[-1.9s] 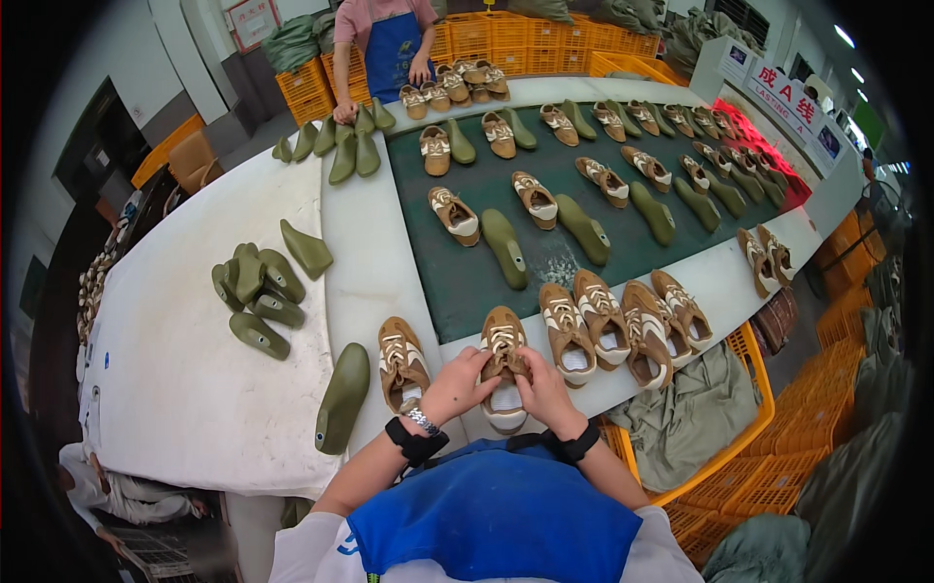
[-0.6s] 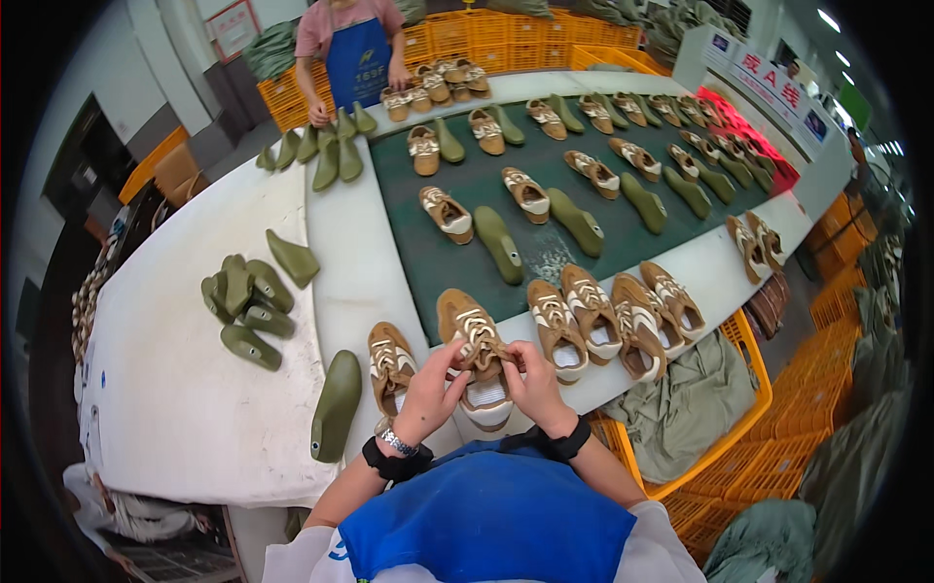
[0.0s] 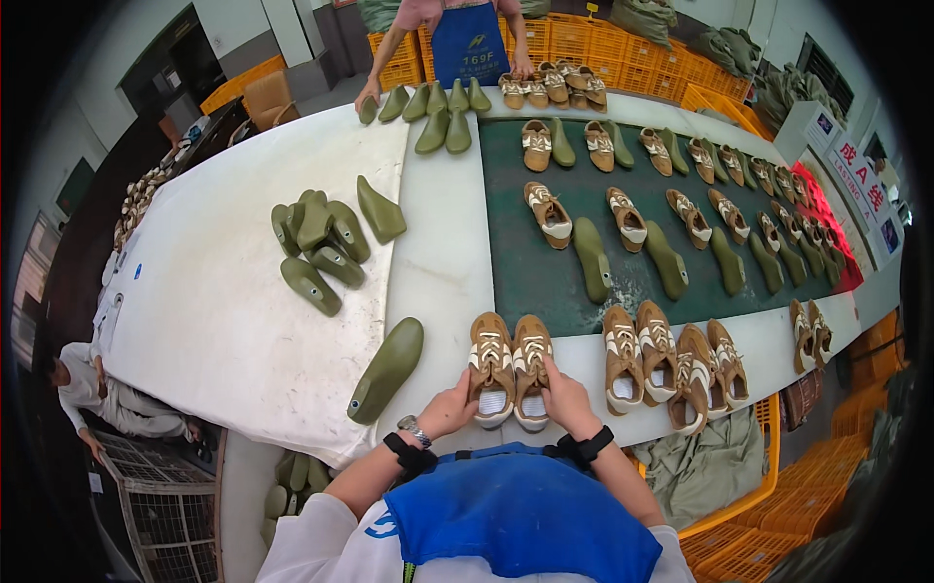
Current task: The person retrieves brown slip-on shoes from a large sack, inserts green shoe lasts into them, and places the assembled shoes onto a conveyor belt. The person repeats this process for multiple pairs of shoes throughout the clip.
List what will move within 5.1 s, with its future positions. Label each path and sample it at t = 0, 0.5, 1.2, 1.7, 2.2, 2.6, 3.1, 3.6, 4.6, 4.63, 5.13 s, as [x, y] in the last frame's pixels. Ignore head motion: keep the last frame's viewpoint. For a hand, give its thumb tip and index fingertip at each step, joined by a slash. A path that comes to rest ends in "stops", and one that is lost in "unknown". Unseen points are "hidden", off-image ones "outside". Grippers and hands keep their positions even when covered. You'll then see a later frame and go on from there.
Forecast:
brown sneaker with white stripes: [533, 372] [551, 367] stops
green shoe last: [385, 370] [391, 366] [452, 324] [452, 324] [452, 324] [452, 324] [452, 324] [452, 324] [457, 324] stops
green shoe last: [381, 210] [381, 210] [381, 210] [366, 199] [388, 305] [407, 321] [403, 323] [397, 302] [514, 273] [515, 274] [525, 271]
left hand: [473, 404]/[464, 368] [387, 391]/[377, 355] [426, 268]/[413, 242] [388, 234]/[375, 211] [368, 305]/[359, 291] [403, 346]/[390, 318] [408, 347]/[394, 320] [394, 317]/[382, 289] [499, 284]/[497, 265] [499, 285]/[499, 265] [446, 340]/[435, 315]
right hand: [545, 392]/[547, 356] [511, 416]/[506, 395] [520, 436]/[522, 425] [509, 441]/[512, 433] [501, 430]/[502, 417] [529, 434]/[529, 412] [543, 431]/[536, 411] [543, 431]/[540, 411] [524, 422]/[520, 410] [525, 422]/[520, 409] [548, 431]/[541, 414]

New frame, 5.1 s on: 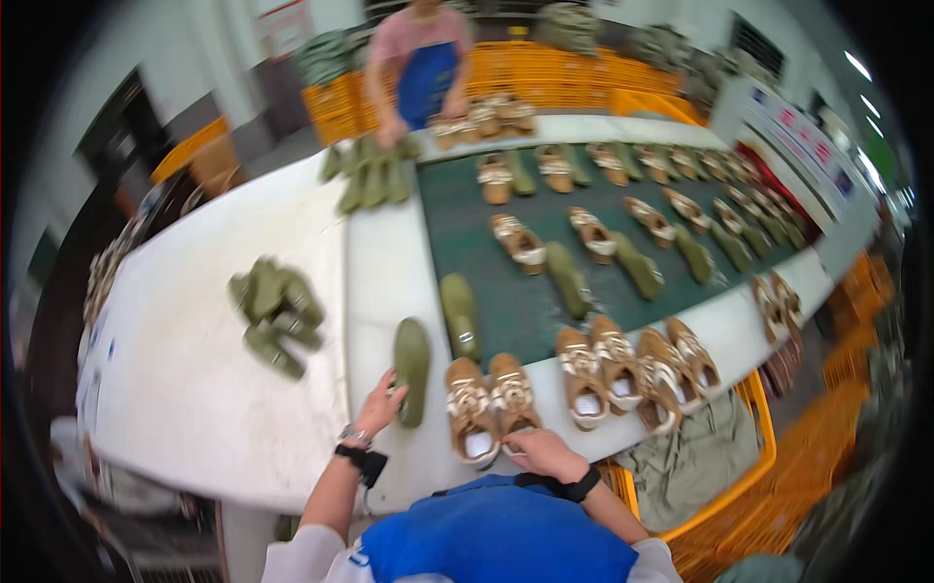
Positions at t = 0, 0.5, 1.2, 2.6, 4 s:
brown sneaker with white stripes: [512, 399] [512, 399] [473, 377] [444, 265] [454, 258]
green shoe last: [412, 372] [411, 365] [405, 372] [407, 358] [427, 396]
left hand: [402, 388]/[389, 366] [420, 391]/[394, 372] [480, 413]/[462, 377] [423, 388]/[409, 364] [316, 352]/[290, 340]
right hand: [513, 457]/[504, 442] [521, 461]/[513, 443] [488, 459]/[481, 442] [451, 286]/[452, 274] [515, 450]/[513, 426]

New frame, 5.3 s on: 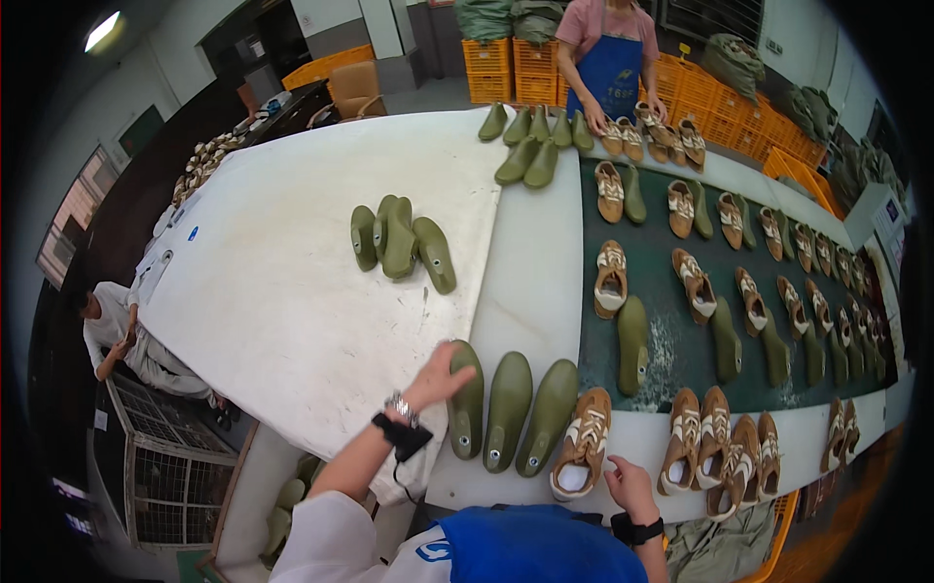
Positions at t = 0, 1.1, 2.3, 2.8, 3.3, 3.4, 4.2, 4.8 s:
brown sneaker with white stripes: [582, 443] [582, 443] [582, 443] [582, 443] [573, 434] [571, 432] [569, 428] [612, 449]
green shoe last: [549, 417] [549, 417] [549, 417] [549, 417] [549, 417] [549, 417] [549, 417] [533, 403]
green shoe last: [398, 240] [408, 228] [474, 281] stops
green shoe last: [363, 238] [363, 238] [375, 347] [392, 401] stops
green shoe last: [384, 226] [384, 226] [406, 353] [422, 388] stops
left hand: [470, 373]/[457, 344] [430, 270]/[402, 240] [393, 388]/[376, 389] [468, 463]/[469, 432] [532, 485]/[549, 463] [537, 483]/[551, 462] [551, 435]/[555, 407] [515, 453]/[518, 419]
right hand: [606, 476]/[609, 461] [630, 471]/[632, 469] [609, 462]/[614, 454] [662, 476]/[650, 469] unknown

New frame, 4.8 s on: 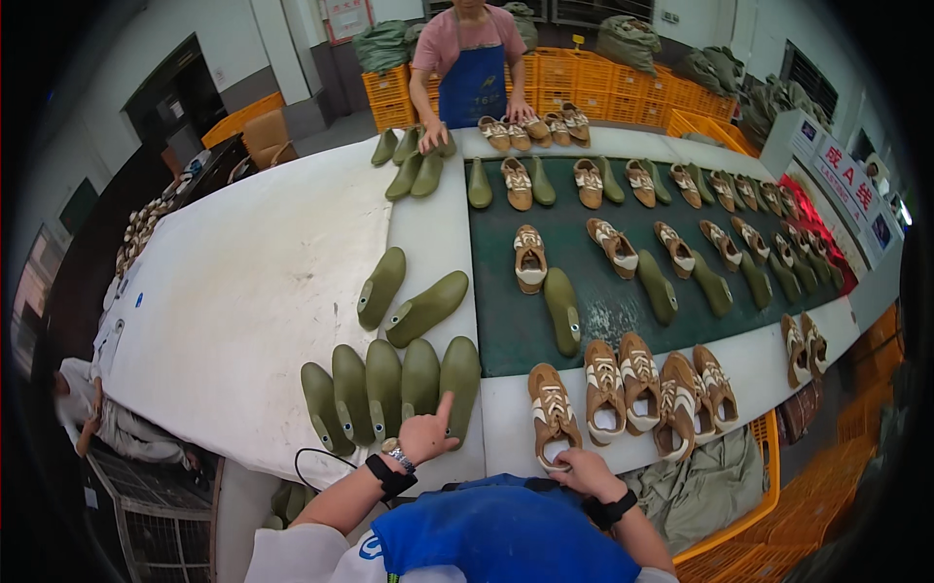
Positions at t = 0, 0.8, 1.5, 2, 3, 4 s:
green shoe last: [458, 386] [497, 313] [510, 316] stops
orange plastic crate: [703, 488] [703, 488] [703, 488] [695, 490] [704, 492] [727, 483]
grey-green woven sack: [698, 484] [698, 484] [698, 484] [698, 484] [718, 484] [741, 480]
left hand: [455, 439]/[451, 406] [514, 361]/[510, 338] [439, 438]/[441, 414] [482, 475]/[496, 444] [654, 537]/[664, 528] [733, 487]/[750, 480]
right hand: [552, 475]/[558, 464] [547, 473]/[551, 462] [565, 465]/[566, 450] [632, 567]/[627, 571] [702, 529]/[705, 529] [711, 487]/[697, 498]

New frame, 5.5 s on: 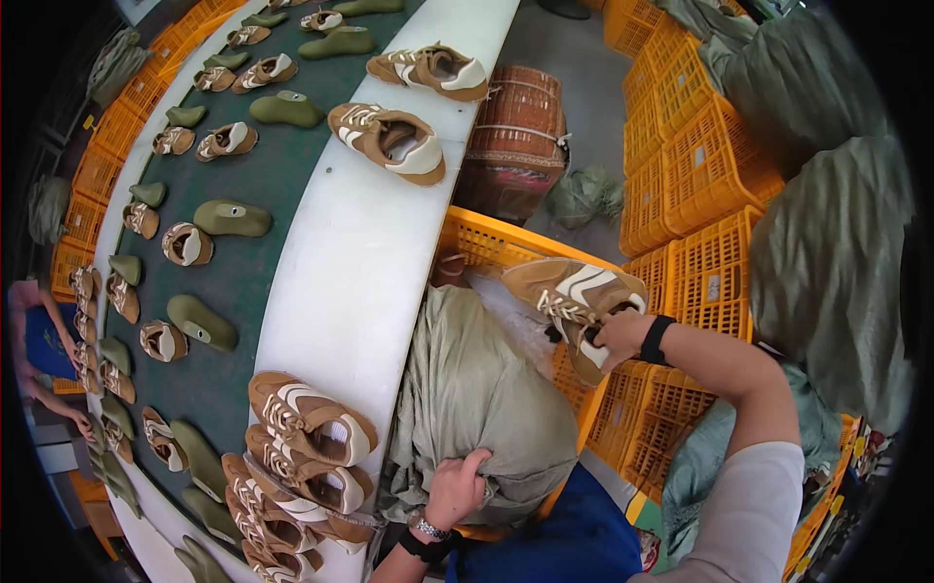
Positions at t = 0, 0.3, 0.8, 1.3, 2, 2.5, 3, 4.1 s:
grey-green woven sack: [479, 408] [481, 412] [478, 414] [481, 413] [464, 406] [466, 413] [467, 431] [477, 396]
brown sneaker with white stripes: [584, 341] [571, 332] [567, 330] [307, 359] stops
brown sneaker with white stripes: [574, 289] [571, 289] [591, 271] [587, 293] [523, 298] [534, 254] [333, 282] [333, 282]
left hand: [475, 475]/[485, 454] [476, 473]/[486, 452] [478, 469]/[488, 448] [481, 471]/[490, 450] [493, 475]/[499, 449] [499, 466]/[504, 441] [501, 464]/[506, 439] [481, 481]/[492, 462]
right hand: [603, 371]/[602, 346] [589, 371]/[587, 342] [571, 361]/[568, 339] [469, 316]/[459, 279] [528, 346]/[534, 325] [566, 311]/[567, 263] [324, 393]/[314, 353] [527, 328]/[536, 309]

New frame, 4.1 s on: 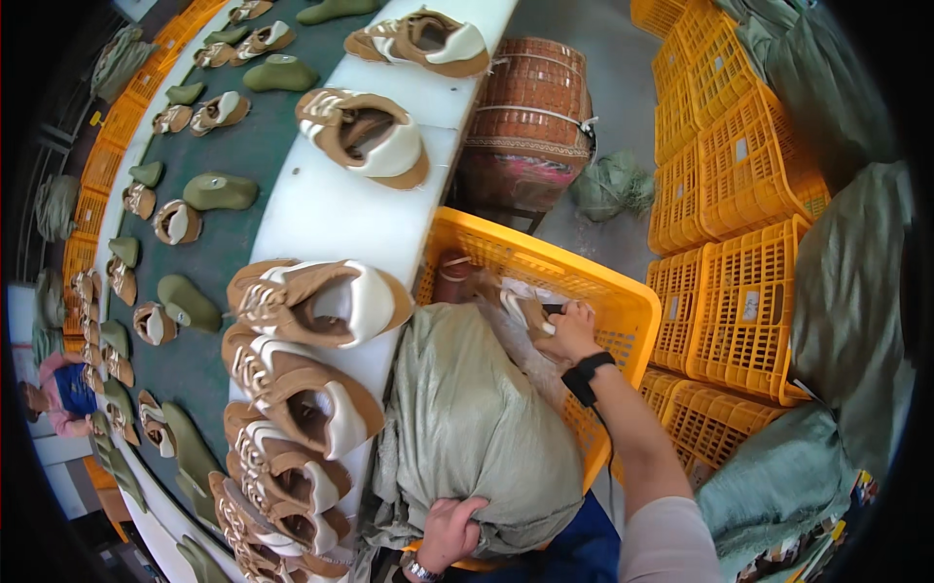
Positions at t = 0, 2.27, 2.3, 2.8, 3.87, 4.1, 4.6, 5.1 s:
grey-green woven sack: [474, 430] [453, 465] [453, 463] [459, 460] [495, 465] [472, 477] [461, 470] [458, 463]
left hand: [472, 520]/[485, 502] outside outside outside [457, 547]/[440, 470] [413, 525]/[394, 479] [396, 563]/[404, 543] [403, 565]/[407, 542]
right hand: [542, 342]/[554, 321] [484, 378]/[484, 374] [479, 398]/[480, 396] [495, 411]/[500, 411] [453, 476]/[462, 452] [465, 443]/[462, 428] [447, 442]/[446, 440] [461, 442]/[460, 442]

